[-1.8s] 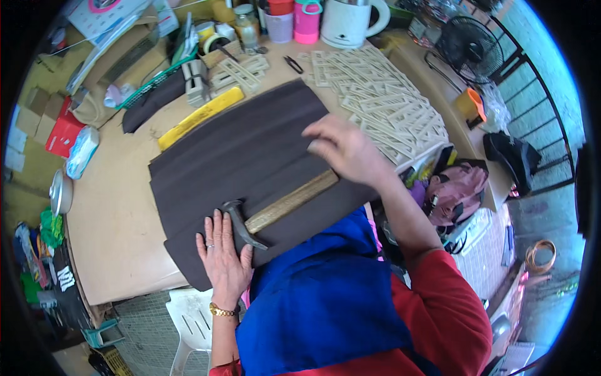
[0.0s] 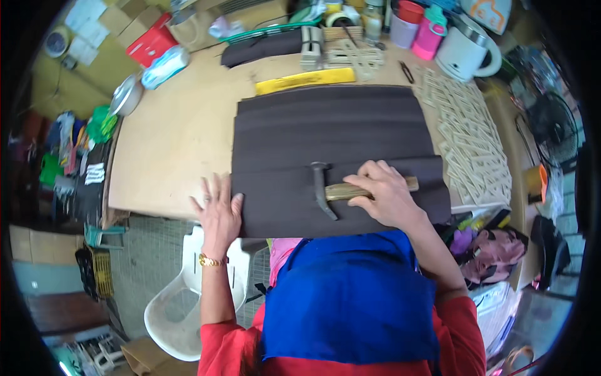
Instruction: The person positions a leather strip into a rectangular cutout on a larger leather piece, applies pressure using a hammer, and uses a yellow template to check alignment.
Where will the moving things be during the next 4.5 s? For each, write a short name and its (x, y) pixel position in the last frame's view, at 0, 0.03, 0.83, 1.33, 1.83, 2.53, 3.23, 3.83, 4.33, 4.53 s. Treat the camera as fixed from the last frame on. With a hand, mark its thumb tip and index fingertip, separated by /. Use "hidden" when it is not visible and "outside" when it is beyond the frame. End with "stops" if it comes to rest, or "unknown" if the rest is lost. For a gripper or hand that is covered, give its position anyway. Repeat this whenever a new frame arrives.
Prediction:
left hand: (252, 203)/(237, 174) (240, 199)/(223, 173) (248, 220)/(229, 209) (228, 191)/(221, 186) (251, 117)/(239, 127) (250, 115)/(231, 110) (284, 197)/(270, 160) (229, 196)/(217, 178) (260, 174)/(257, 157) (274, 174)/(274, 153)
right hand: (352, 206)/(348, 183) (352, 205)/(347, 182) (351, 202)/(347, 178) (351, 203)/(346, 178) (349, 204)/(345, 178) (347, 201)/(343, 173) (347, 199)/(343, 174) (347, 196)/(343, 169) (342, 79)/(344, 70) (334, 81)/(337, 71)

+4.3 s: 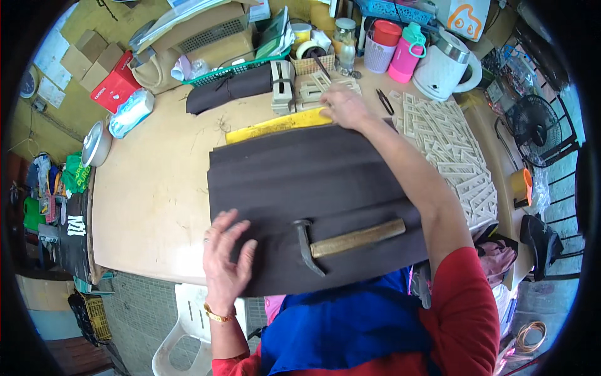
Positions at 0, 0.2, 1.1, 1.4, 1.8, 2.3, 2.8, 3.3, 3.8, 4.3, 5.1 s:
yellow rectangular template: (279, 124) (272, 125) (311, 164) (312, 163) stops
cream slotted strip: (324, 83) (324, 83) (324, 83) (324, 83) (324, 83) (324, 83) (324, 83) (324, 83) (324, 83) (330, 91) (304, 201)
left hand: (249, 242)/(243, 225) (263, 238)/(261, 218) (271, 206)/(253, 178) (272, 211)/(252, 182) (266, 208)/(248, 182) (266, 209)/(249, 182) (267, 208)/(251, 182) (274, 206)/(256, 179) (275, 205)/(257, 179) (267, 196)/(258, 176) (268, 201)/(268, 192)
right hand: (323, 117)/(325, 106) (314, 119)/(317, 108) (378, 194)/(379, 171) (367, 197)/(369, 172) (362, 194)/(363, 168) (361, 192)/(364, 169) (361, 192)/(365, 169) (369, 190)/(371, 168) (370, 189)/(372, 167) (339, 112)/(348, 107) (343, 194)/(340, 191)

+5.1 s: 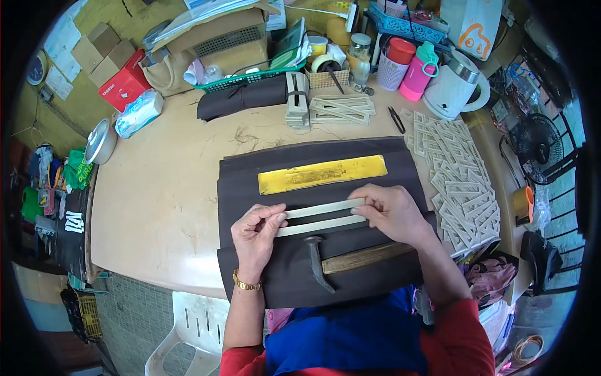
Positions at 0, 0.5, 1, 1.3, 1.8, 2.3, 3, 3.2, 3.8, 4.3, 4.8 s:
cream slotted strip: (321, 217) (328, 209) (332, 198) (332, 200) (330, 203) (330, 204) (328, 197) stops
left hand: (282, 214)/(282, 205) (284, 214)/(281, 202) (293, 205)/(286, 192) (293, 203)/(286, 189) (292, 207)/(283, 193) (292, 212)/(287, 209) (293, 216)/(292, 207) (293, 217)/(292, 208) (296, 216)/(296, 206) (295, 215)/(295, 204) (292, 216)/(291, 205)
right hand: (358, 211)/(356, 208) (374, 214)/(373, 217) (372, 204)/(377, 197) (346, 273)/(345, 247) (356, 252)/(362, 228) (370, 201)/(373, 201) (365, 197)/(369, 193) (365, 199)/(368, 195) (369, 200)/(369, 194) (367, 200)/(369, 195) (364, 200)/(367, 197)

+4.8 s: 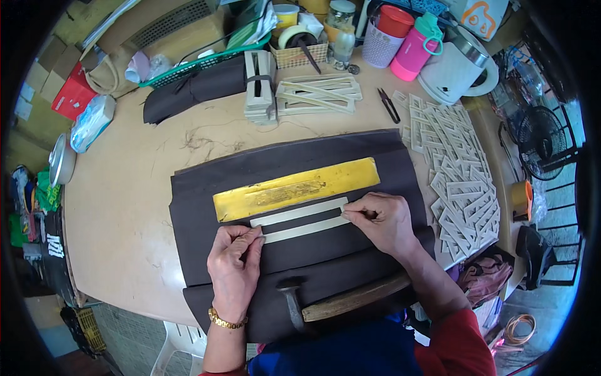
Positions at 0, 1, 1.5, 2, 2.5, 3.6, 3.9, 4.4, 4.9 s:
cream slotted strip: (300, 219) (295, 222) (289, 224) (289, 229) (302, 242) (328, 235) (333, 231) (314, 236) (315, 243)
left hand: (260, 241)/(258, 228) (261, 240)/(258, 227) (263, 239)/(261, 226) (263, 240)/(263, 225) (267, 234)/(279, 222) (283, 210)/(282, 201) (302, 209)/(302, 199) (274, 216)/(273, 207) (267, 229)/(263, 209)
right hand: (348, 214)/(351, 211) (349, 211)/(349, 204) (350, 211)/(352, 204) (350, 211)/(352, 209) (323, 216)/(320, 208) (342, 205)/(337, 196) (330, 220)/(321, 202) (332, 224)/(321, 204) (325, 218)/(319, 199)

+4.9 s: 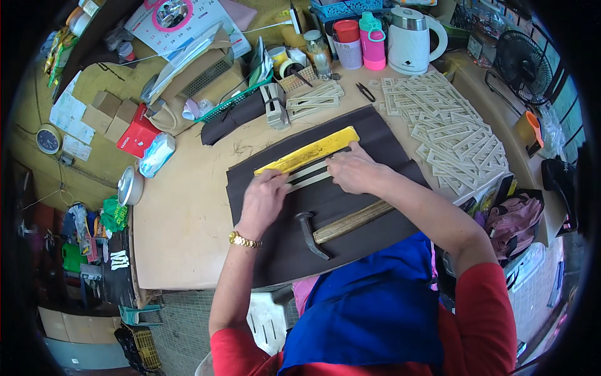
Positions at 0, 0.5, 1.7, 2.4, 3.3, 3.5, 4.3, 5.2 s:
hammer with wooden handle: (342, 226) (342, 226) (342, 226) (342, 226) (342, 226) (342, 226) (343, 225) (389, 186)
dark brown leather sheet: (316, 182) (316, 182) (310, 176) (310, 179) (317, 187) (320, 186) (318, 183) (332, 229)
left hand: (291, 190)/(287, 178) (299, 208)/(292, 191) (273, 175)/(268, 172) (265, 169)/(262, 165) (284, 185)/(280, 180) (280, 187)/(275, 184) (276, 175)/(275, 172) (314, 269)/(315, 264)
right hand: (335, 181)/(330, 170) (347, 182)/(341, 166) (316, 138)/(309, 125) (330, 140)/(329, 130) (300, 193)/(279, 180) (314, 168)/(301, 163) (341, 242)/(335, 222) (387, 196)/(390, 176)

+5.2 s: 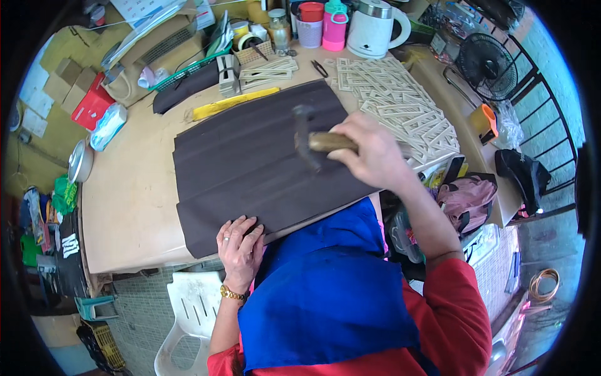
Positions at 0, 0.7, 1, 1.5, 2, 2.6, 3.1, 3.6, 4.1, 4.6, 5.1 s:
hammer with wooden handle: (336, 142) (287, 183) stops
yellow rectangular template: (235, 102) (235, 102) (235, 102) (235, 102) (235, 101) (215, 90) (257, 104) (251, 127) stops
left hand: (259, 234)/(260, 228) (258, 240)/(257, 236) (256, 240)/(255, 238) (257, 245)/(255, 237) (184, 232)/(183, 227) (196, 152)/(177, 131) (150, 141)/(136, 128) (97, 218)/(77, 183) unknown
right hand: (334, 155)/(337, 136) (284, 201)/(282, 183) (283, 202)/(284, 183) (287, 205)/(284, 185) (280, 100)/(282, 96) (249, 61)/(246, 57) (306, 89)/(306, 81) (312, 133)/(309, 114) (313, 141)/(308, 120) (323, 143)/(318, 122) (324, 141)/(322, 122)

